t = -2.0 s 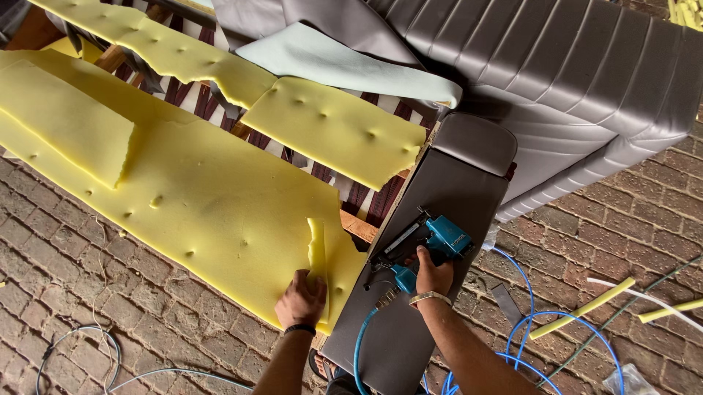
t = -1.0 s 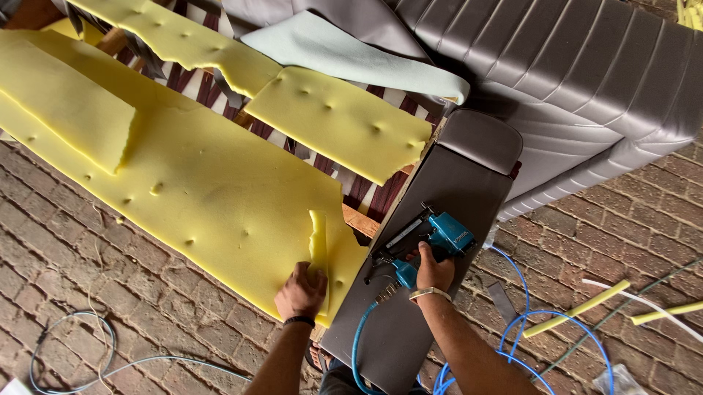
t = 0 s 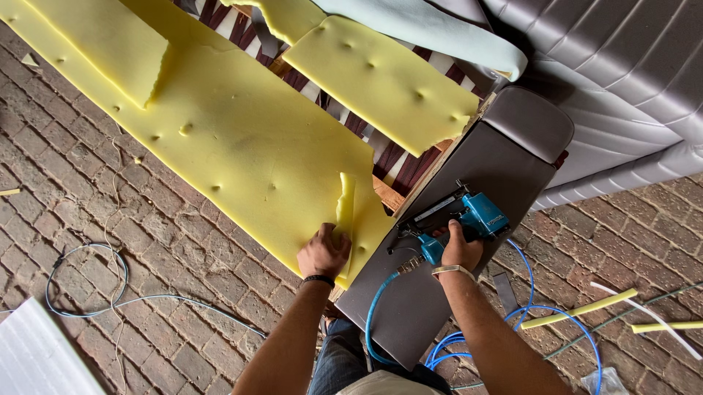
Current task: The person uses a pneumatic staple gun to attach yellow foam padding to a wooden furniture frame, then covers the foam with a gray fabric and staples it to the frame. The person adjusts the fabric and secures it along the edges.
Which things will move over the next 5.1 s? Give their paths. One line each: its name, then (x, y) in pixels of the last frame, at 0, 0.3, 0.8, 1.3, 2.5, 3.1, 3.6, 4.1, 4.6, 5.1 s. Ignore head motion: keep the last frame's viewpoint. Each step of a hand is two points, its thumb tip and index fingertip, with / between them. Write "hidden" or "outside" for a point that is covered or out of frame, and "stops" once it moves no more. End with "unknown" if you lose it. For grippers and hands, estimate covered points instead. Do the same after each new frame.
blue pneumatic staple gun: (455, 224) (456, 220) (455, 212) (452, 213) (416, 187) (215, 70) (186, 27) outside outside outside
small tapered yellow foam scrap: (345, 215) (344, 212) (345, 210) (343, 211) (306, 177) (140, 80) (157, 32) outside outside hidden
wide yellow foam offcut: (110, 42) (110, 42) (110, 42) (110, 42) (110, 42) (110, 42) (110, 42) outside outside (68, 69)
left hand: (342, 230)/(332, 230) (342, 229)/(333, 228) (345, 229)/(334, 224) (341, 227)/(332, 226) (300, 186)/(300, 183) (137, 85)/(144, 86) (153, 25)/(159, 33) outside outside outside
right hand: (451, 218)/(461, 221) (453, 215)/(462, 222) (454, 211)/(461, 216) (453, 211)/(460, 215) (413, 186)/(417, 191) (206, 67)/(216, 75) (178, 26)/(188, 34) outside/(148, 6) outside outside

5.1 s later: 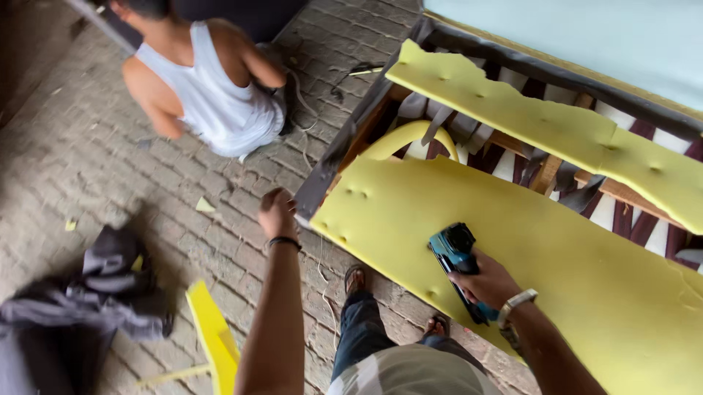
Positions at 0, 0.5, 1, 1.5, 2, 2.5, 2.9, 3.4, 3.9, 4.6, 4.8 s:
blue pneumatic staple gun: (458, 261) (438, 287) (439, 296) (445, 310) (448, 317) (449, 292) (450, 187) (442, 187) (373, 171) (488, 196) (497, 207)
long narrow yellow foam strip: (412, 133) (408, 142) (435, 149) (431, 165) (393, 154) (389, 120) (374, 159) (393, 179) (396, 202) (419, 184) (424, 188)
left hand: (284, 196)/(284, 190) (372, 175)/(372, 175) (380, 161)/(385, 167) (399, 170)/(396, 174) (416, 177)/(424, 183) (426, 198)/(430, 187) (408, 205)/(402, 200) (371, 181)/(368, 177) (383, 212)/(378, 207) (435, 231)/(445, 222) (434, 232)/(445, 227)
right hand: (450, 275)/(455, 268) (432, 305)/(441, 299) (431, 310)/(442, 302) (437, 327)/(447, 322) (440, 330)/(449, 328) (438, 307)/(446, 306) (441, 199)/(448, 202) (435, 200)/(441, 199) (378, 184)/(387, 182) (477, 207)/(484, 215) (485, 208)/(488, 217)

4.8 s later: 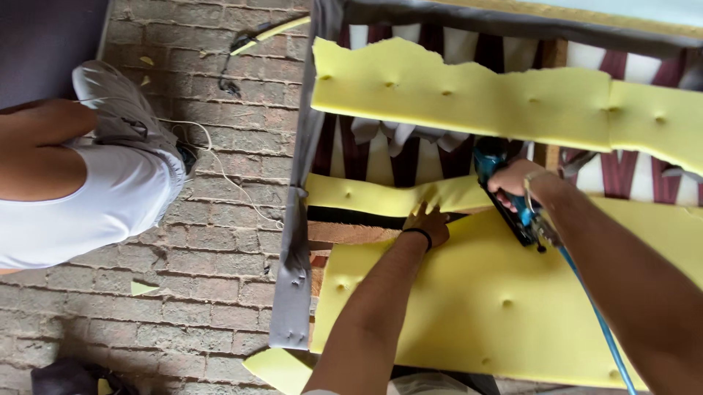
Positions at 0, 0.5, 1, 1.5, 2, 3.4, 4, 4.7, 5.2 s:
blue pneumatic staple gun: (503, 184) (440, 182) (402, 180) (385, 183) (376, 172) outside outside outside hidden
long narrow yellow foam strip: (417, 199) (392, 200) (392, 200) (392, 200) (392, 200) hidden hidden hidden hidden
left hand: (440, 231)/(446, 215) (432, 230)/(428, 228) (399, 246)/(383, 238) (390, 245)/(386, 249) (391, 246)/(388, 248) outside outside outside outside
right hand: (489, 190)/(497, 200) (461, 203)/(469, 206) (415, 195)/(429, 193) (396, 198)/(410, 194) (387, 190)/(402, 184) outside outside outside outside

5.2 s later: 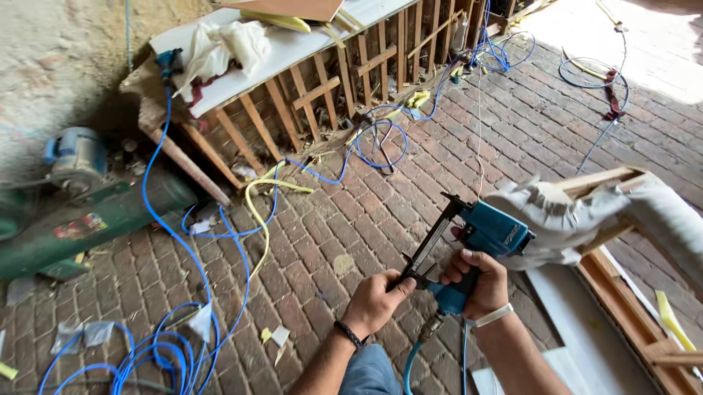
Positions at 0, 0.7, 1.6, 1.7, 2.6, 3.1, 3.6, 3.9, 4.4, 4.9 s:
blue pneumatic staple gun: (475, 244) (466, 191) (490, 109) (499, 102) (555, 55) (574, 31) (555, 38) (519, 63) (461, 89) (408, 134)
strip of silver staples: hidden hidden hidden hidden (479, 17) outside (530, 26) (498, 55) hidden hidden
left hand: (412, 281)/(404, 289) (402, 196)/(389, 205) (439, 131)/(428, 147) (447, 113)/(439, 127) (476, 27)/(471, 26) outside (535, 26)/(527, 19) (508, 62)/(498, 63) (485, 140)/(465, 141) (480, 234)/(463, 224)
right hand: (467, 253)/(453, 234) (457, 197)/(453, 180) (483, 120)/(473, 110) (495, 107)/(486, 97) (553, 58)/(544, 51) (573, 35)/(562, 29) (561, 45)/(545, 39) (526, 67)/(509, 63) (467, 90)/(450, 88) (413, 134)/(401, 141)

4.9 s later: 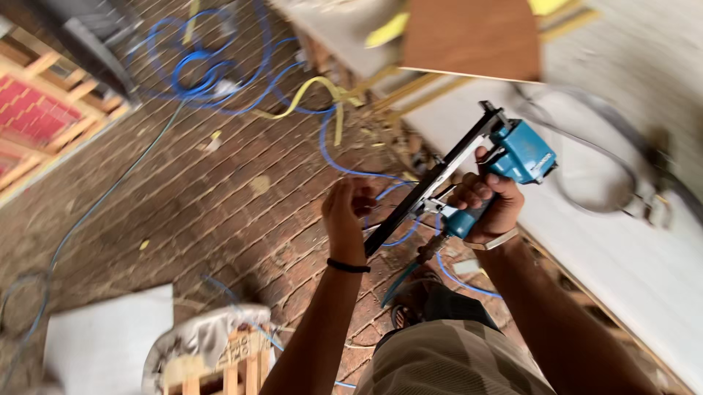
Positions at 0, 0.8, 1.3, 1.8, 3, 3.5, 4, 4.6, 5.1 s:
blue pneumatic staple gun: (492, 170) (441, 200) (447, 143) (299, 33) outside outside outside outside outside
left hand: (347, 181)/(367, 185) (404, 231)/(410, 229) (395, 158)/(422, 172) (256, 45)/(290, 70) outside outside outside outside outside
right hand: (492, 178)/(481, 154) (444, 212)/(420, 202) (454, 159)/(420, 148) (308, 45)/(285, 45) outside outside outside outside outside

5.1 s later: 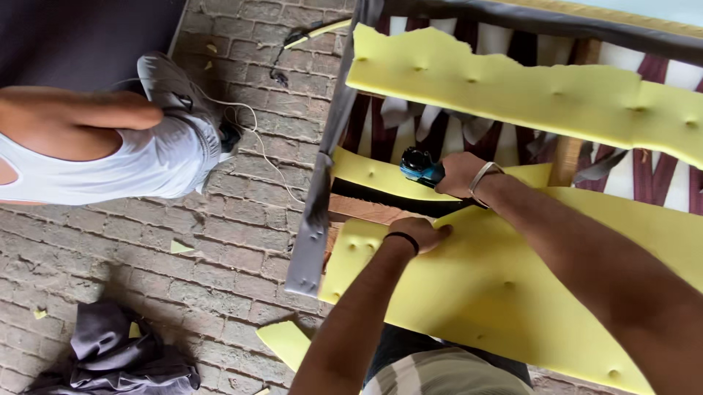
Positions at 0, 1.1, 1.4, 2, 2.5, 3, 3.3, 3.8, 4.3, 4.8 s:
blue pneumatic staple gun: (424, 170) (385, 168) (362, 167) (435, 160) (460, 177) (467, 167) (506, 177) (513, 237) (501, 222) (505, 219)
left hand: (451, 231)/(426, 240) (446, 234)/(425, 235) (447, 236)/(423, 235) (447, 238)/(449, 219) (446, 238)/(445, 229) (449, 237)/(447, 224) (448, 237)/(445, 221) (438, 207)/(433, 199) (437, 206)/(427, 193) (428, 74)/(420, 62)
right hand: (439, 192)/(444, 183) (398, 185)/(405, 180) (377, 185)/(385, 181) (441, 181)/(458, 180) (460, 187)/(473, 196) (464, 181)/(479, 188) (494, 197)/(506, 201) (497, 254)/(510, 260) (493, 245)/(504, 238) (499, 245)/(511, 235)

